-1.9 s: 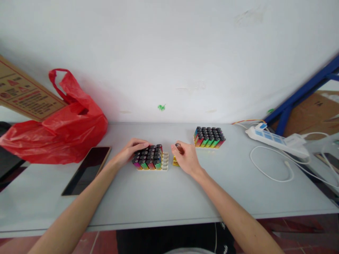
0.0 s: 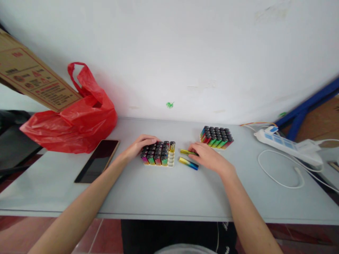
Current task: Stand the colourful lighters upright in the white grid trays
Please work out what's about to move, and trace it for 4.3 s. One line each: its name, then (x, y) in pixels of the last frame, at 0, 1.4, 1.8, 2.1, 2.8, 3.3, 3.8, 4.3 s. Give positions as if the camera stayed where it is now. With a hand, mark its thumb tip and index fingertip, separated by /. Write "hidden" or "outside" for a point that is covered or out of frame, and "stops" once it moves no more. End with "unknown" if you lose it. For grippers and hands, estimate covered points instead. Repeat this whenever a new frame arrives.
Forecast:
green and yellow lighter: (188, 152) (188, 146) (187, 147) (186, 142) (173, 150) stops
blue and yellow lighter: (189, 164) (189, 164) (189, 164) (189, 164) (189, 164) (187, 161) (188, 140) (186, 141)
right hand: (189, 155)/(189, 154) (180, 143)/(188, 152) (179, 144)/(186, 154) (179, 141)/(182, 147) (172, 153)/(177, 155) (187, 166)/(189, 161) (183, 139)/(185, 142) (178, 141)/(182, 149)

